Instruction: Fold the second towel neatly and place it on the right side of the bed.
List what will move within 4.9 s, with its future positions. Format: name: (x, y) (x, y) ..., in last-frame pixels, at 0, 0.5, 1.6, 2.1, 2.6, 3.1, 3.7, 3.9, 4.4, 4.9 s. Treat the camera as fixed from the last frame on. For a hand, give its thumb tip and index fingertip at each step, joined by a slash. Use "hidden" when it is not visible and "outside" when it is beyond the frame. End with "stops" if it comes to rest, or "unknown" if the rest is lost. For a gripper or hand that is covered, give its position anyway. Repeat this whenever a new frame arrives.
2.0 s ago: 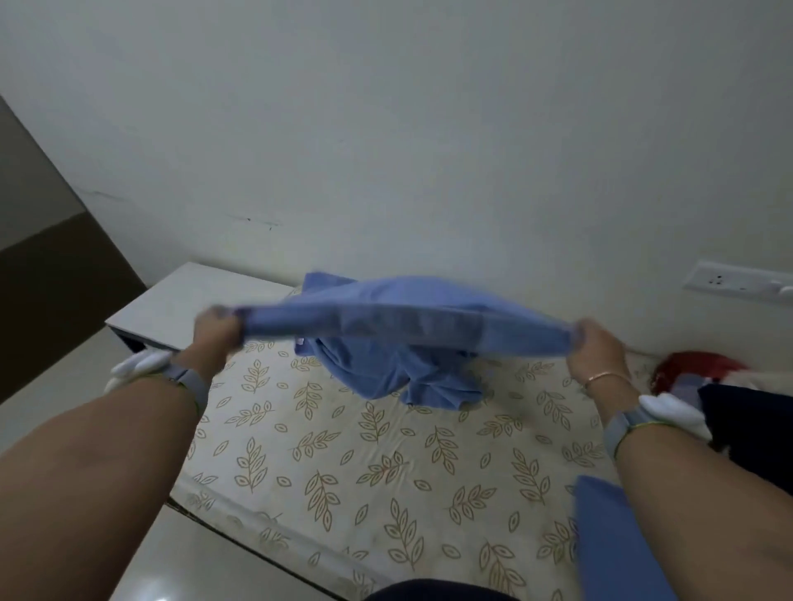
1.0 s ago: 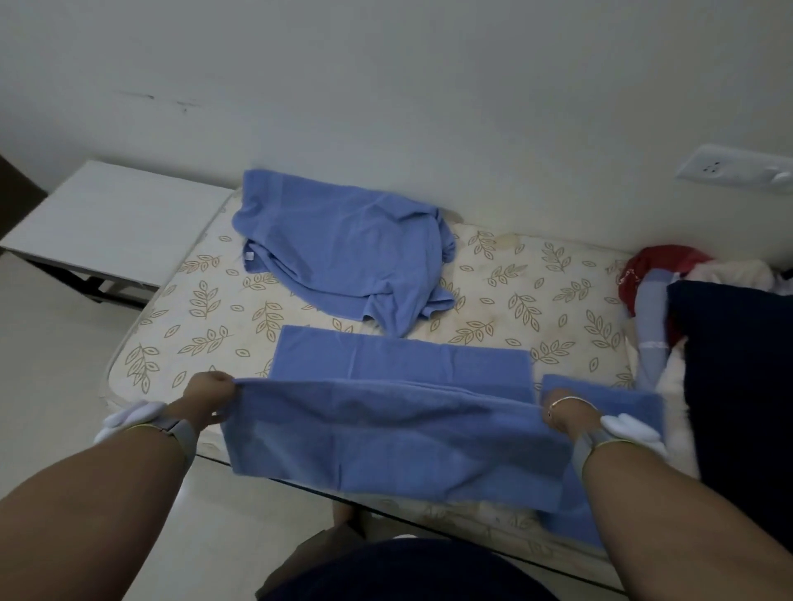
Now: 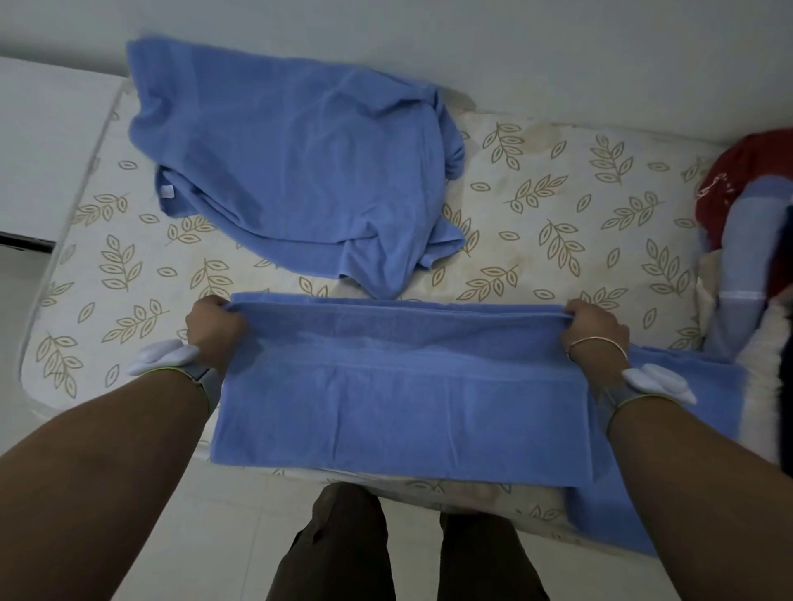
blue towel: (403, 390) (399, 377) (400, 379) (388, 404) (361, 377) (405, 380) (442, 371) (446, 371) (446, 368) (448, 376)
left hand: (225, 316)/(228, 310) (311, 350)/(307, 324) (229, 442)/(218, 449) (250, 461)/(245, 437) (316, 476)/(313, 404) (391, 481)/(401, 414) (409, 456)/(422, 429) (377, 398)/(376, 367) (379, 330)/(361, 300) (375, 420)/(357, 384)
right hand: (572, 333)/(567, 316) (484, 361)/(485, 340) (456, 452)/(463, 445) (304, 405)/(321, 419) (291, 344)/(310, 332) (402, 345)/(408, 337) (401, 377)/(400, 371) (393, 389)/(398, 374) stops

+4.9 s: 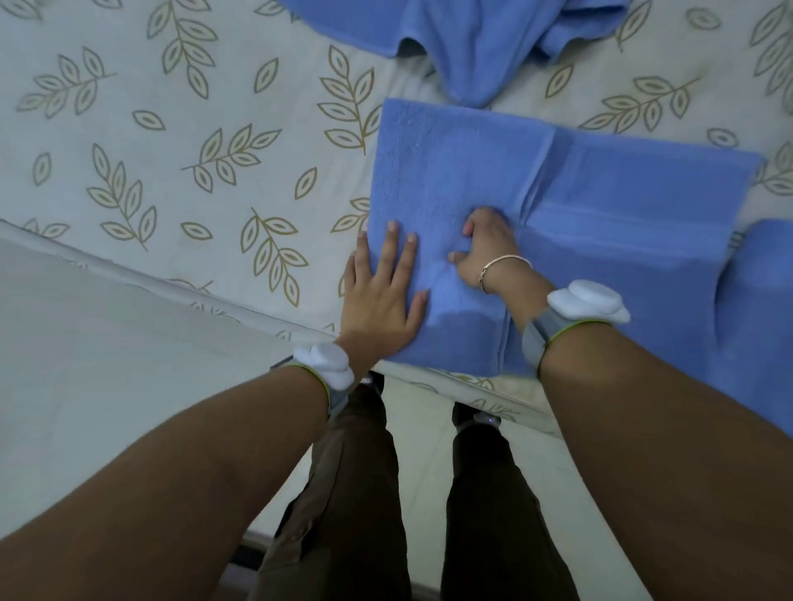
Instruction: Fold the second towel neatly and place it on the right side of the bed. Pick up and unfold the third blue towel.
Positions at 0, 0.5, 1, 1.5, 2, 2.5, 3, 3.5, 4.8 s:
blue towel: (545, 242) (536, 233) (462, 204) (480, 223) (484, 246) (486, 262) (474, 245) (541, 277) (672, 319)
left hand: (424, 288)/(405, 235) (390, 249)/(393, 216) (466, 247)/(446, 198) (593, 263)/(573, 201) (494, 237)/(493, 186) (504, 238)/(490, 182) (455, 231)/(408, 213) (669, 281)/(643, 248) (717, 336)/(679, 313)
right hand: (454, 256)/(468, 235) (459, 262)/(475, 231) (458, 216)/(438, 231) (568, 219)/(564, 214) (513, 238)/(532, 193) (520, 205)/(554, 160) (541, 266)/(594, 255) (748, 311)/(739, 315) (741, 370)/(789, 335)

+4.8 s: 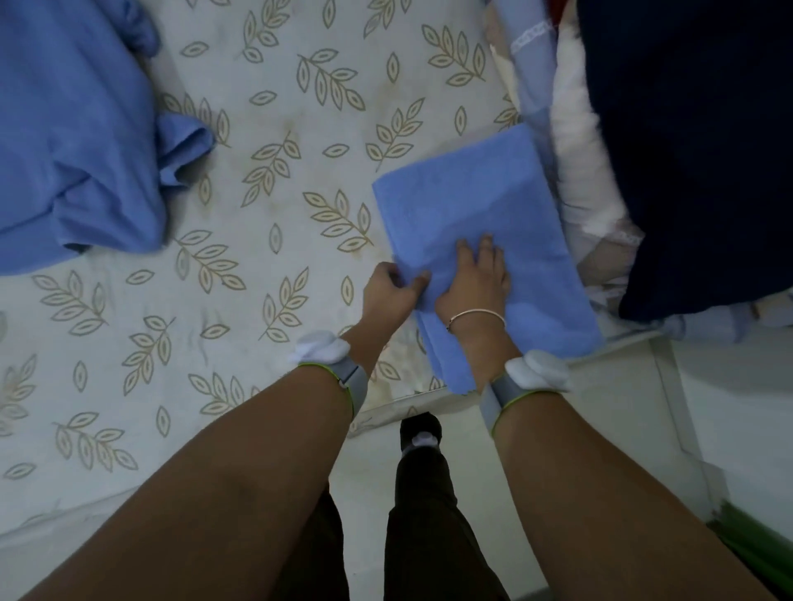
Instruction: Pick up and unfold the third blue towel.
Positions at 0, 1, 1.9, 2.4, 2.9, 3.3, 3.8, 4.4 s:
blue towel: (486, 248) (431, 234) stops
blue towel with white tag: (74, 142) (74, 142) outside outside outside outside outside outside
left hand: (417, 276)/(396, 274) (203, 351)/(136, 317) (6, 302)/(5, 289) unknown
right hand: (441, 289)/(456, 243) (122, 291)/(118, 261) outside/(35, 288) unknown

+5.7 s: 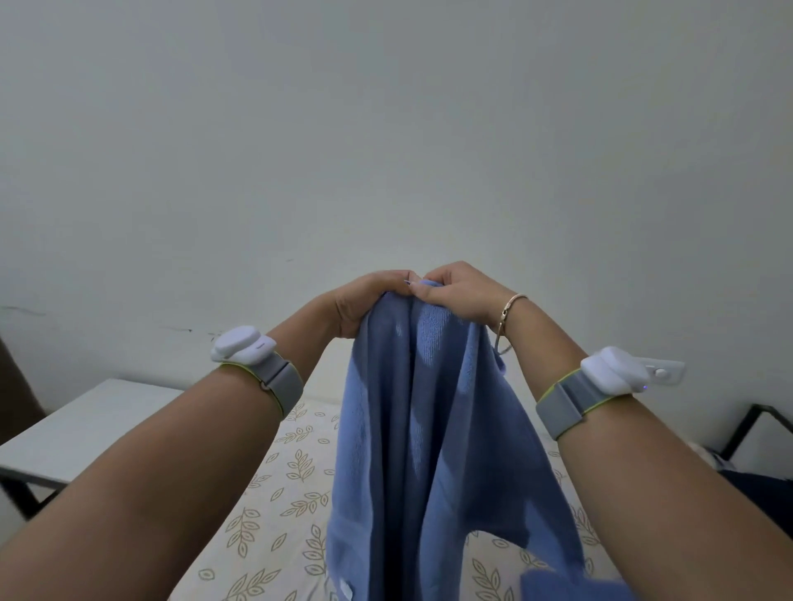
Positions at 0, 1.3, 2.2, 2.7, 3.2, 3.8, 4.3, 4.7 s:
blue towel with white tag: (428, 446) (373, 391) (406, 455) (378, 429) (391, 408) (390, 413) (385, 414) (380, 430)
left hand: (416, 296)/(427, 301) (284, 242)/(285, 248) (369, 316)/(373, 305) (361, 335)/(375, 317) (271, 414)/(283, 412) (339, 355)/(336, 378) (309, 286)/(324, 300) (354, 335)/(359, 332)
right hand: (409, 287)/(441, 299) (523, 349)/(522, 357) (426, 341)/(433, 328) (376, 326)/(385, 331) (403, 295)/(411, 300) (417, 283)/(425, 286) (410, 320)/(413, 321) (374, 325)/(380, 317)

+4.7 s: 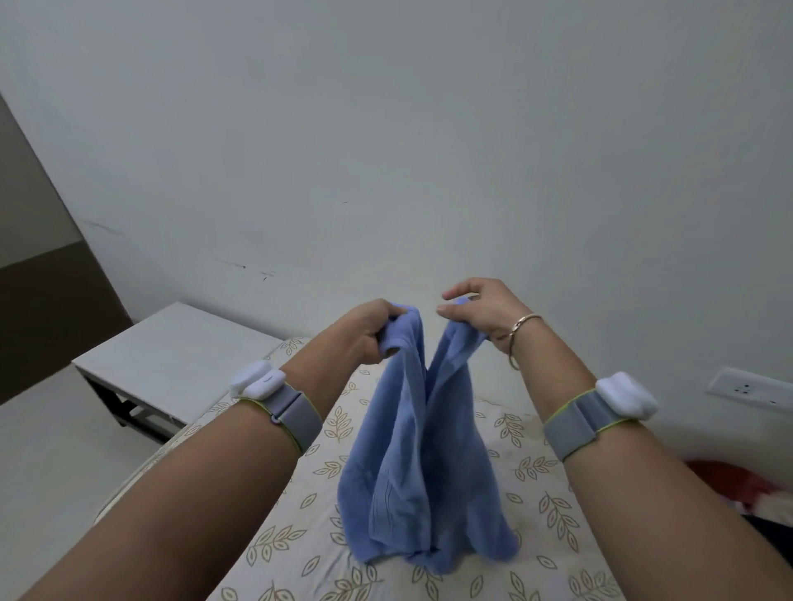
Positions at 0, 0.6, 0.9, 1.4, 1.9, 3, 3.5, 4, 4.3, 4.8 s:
blue towel with white tag: (424, 452) (419, 462) (421, 471) (420, 473) (419, 475) (420, 474) (419, 452) (401, 427) (406, 403) (400, 397)
left hand: (405, 318)/(411, 316) (405, 316)/(407, 317) (424, 339)/(429, 323) (425, 324)/(422, 328) (428, 319)/(426, 324) (438, 276)/(435, 287) (438, 250)/(430, 261) (438, 195)/(432, 208) (405, 169)/(401, 188) (416, 153)/(414, 166)
right hand: (433, 312)/(442, 301) (439, 324)/(437, 303) (443, 333)/(440, 311) (440, 329)/(438, 311) (429, 330)/(442, 297) (430, 315)/(443, 322) (430, 287)/(440, 299) (430, 322)/(444, 336) (473, 303)/(476, 322) (427, 342)/(453, 346)

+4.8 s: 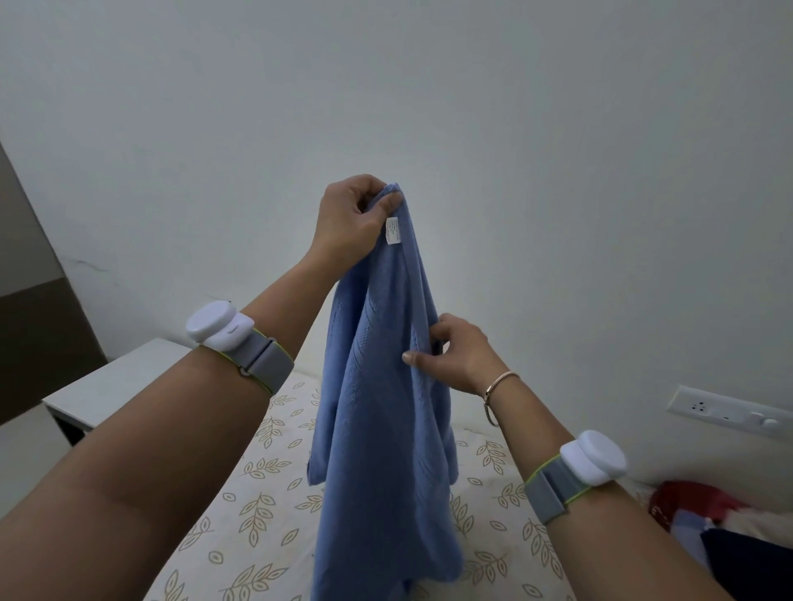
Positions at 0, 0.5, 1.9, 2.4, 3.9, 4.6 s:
blue towel with white tag: (382, 403) (384, 389) (375, 393) (365, 392) (414, 491) (397, 294)
left hand: (394, 194)/(392, 204) (381, 172)/(377, 185) (310, 126)/(307, 147) (290, 130)/(289, 149) (369, 347)/(372, 351) (197, 191)/(213, 197)
right hand: (406, 354)/(429, 358) (437, 355)/(457, 375) (497, 483)/(501, 465) (512, 508)/(529, 508) (485, 439)/(476, 437) (610, 289)/(613, 275)

